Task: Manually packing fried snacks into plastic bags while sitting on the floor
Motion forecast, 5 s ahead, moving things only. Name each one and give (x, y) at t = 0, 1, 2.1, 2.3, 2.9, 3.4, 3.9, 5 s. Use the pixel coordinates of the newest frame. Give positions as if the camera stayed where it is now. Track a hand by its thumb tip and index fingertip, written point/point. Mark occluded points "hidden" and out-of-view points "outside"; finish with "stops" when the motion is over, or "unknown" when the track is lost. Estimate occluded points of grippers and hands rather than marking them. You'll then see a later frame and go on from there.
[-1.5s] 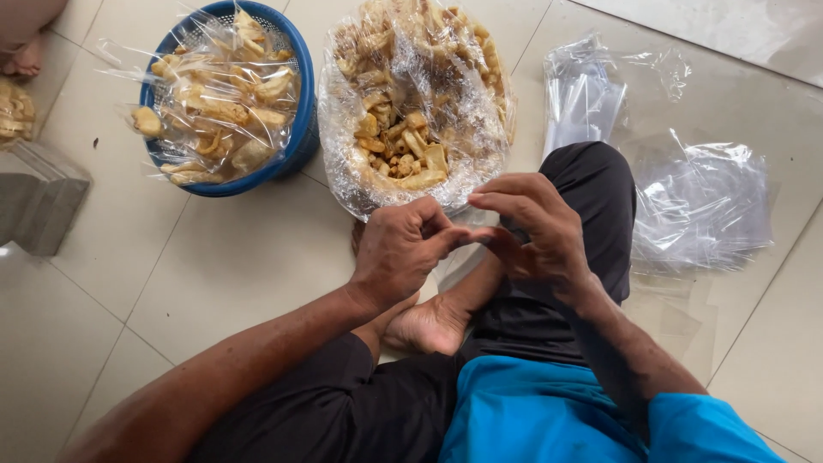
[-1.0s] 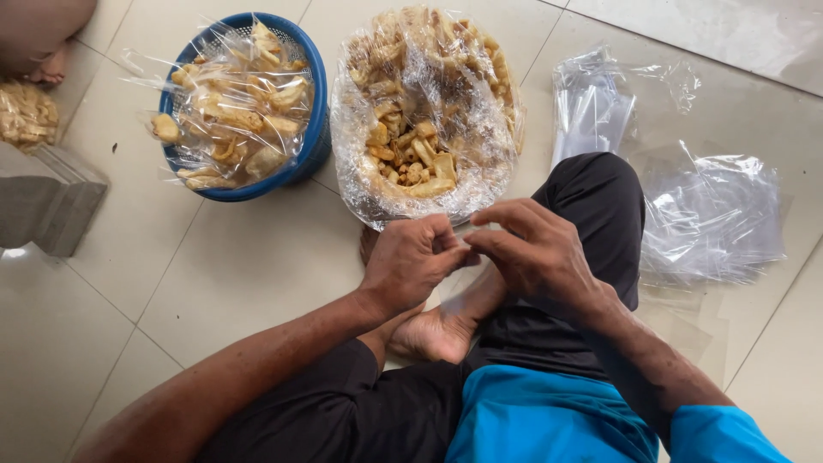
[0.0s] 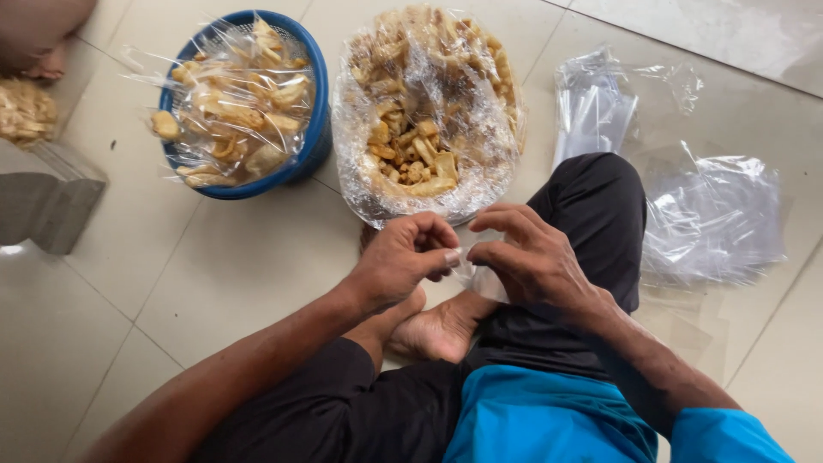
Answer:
small clear plastic bag: (480, 270) (467, 267) (470, 311) (469, 305) (419, 237) (395, 221) (391, 184) (411, 179)
large pale fried snack piece: hidden hidden hidden hidden hidden (398, 130) (439, 127) (420, 148)
left hand: (463, 256)/(458, 244) (456, 264)/(455, 261) (443, 313)/(444, 314) (451, 302)/(450, 308) (400, 263)/(407, 258) (373, 225)/(378, 225) (378, 185)/(380, 188) (398, 166)/(397, 168)
right hand: (483, 252)/(475, 258) (467, 284)/(480, 283) (481, 317)/(488, 311) (483, 315)/(489, 316) (397, 153)/(403, 142) (396, 138)/(405, 133) (464, 118)/(462, 115) (449, 163)/(437, 163)

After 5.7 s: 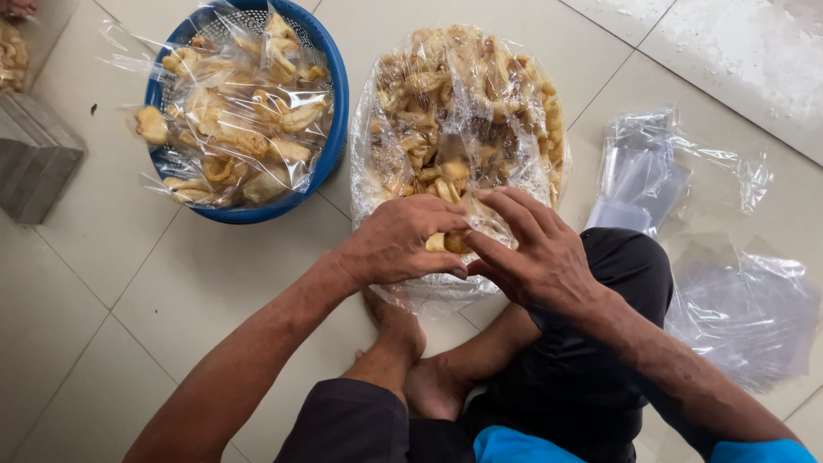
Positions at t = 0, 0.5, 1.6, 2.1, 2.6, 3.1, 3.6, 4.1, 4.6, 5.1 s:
small clear plastic bag: (450, 247) (443, 231) (413, 204) (414, 208) (427, 219) (433, 222) (436, 227) (439, 229) (448, 237) (374, 193)
large pale fried snack piece: (450, 239) (447, 224) (414, 198) (415, 202) (426, 210) (429, 207) (433, 215) hidden hidden hidden
left hand: (469, 267)/(472, 225) (438, 209)/(444, 208) (418, 199)/(407, 199) (404, 201)/(408, 199) (420, 217)/(422, 212) (426, 222)/(429, 219) (422, 223)/(427, 188) (430, 228)/(447, 199) (443, 240)/(454, 209) (399, 210)/(406, 205)
right hand: (469, 258)/(473, 234) (466, 228)/(459, 224) (448, 220)/(449, 216) (465, 205)/(462, 195) (478, 217)/(474, 207) (453, 241)/(464, 227) (458, 227)/(464, 227) (445, 233)/(467, 190) (463, 223)/(461, 222) (437, 238)/(428, 210)

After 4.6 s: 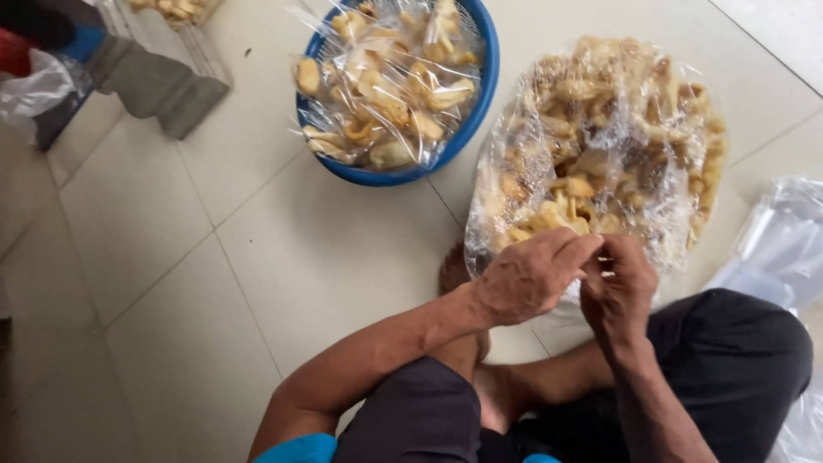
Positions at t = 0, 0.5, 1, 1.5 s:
small clear plastic bag: (576, 257) (534, 193) (343, 46) (350, 63)
left hand: (577, 259)/(608, 232) (556, 217)/(565, 214) (335, 37)/(347, 44) (341, 93)/(346, 81)
right hand: (588, 248)/(588, 246) (581, 256)/(581, 225) (628, 224)/(630, 217) (616, 220)/(619, 217)

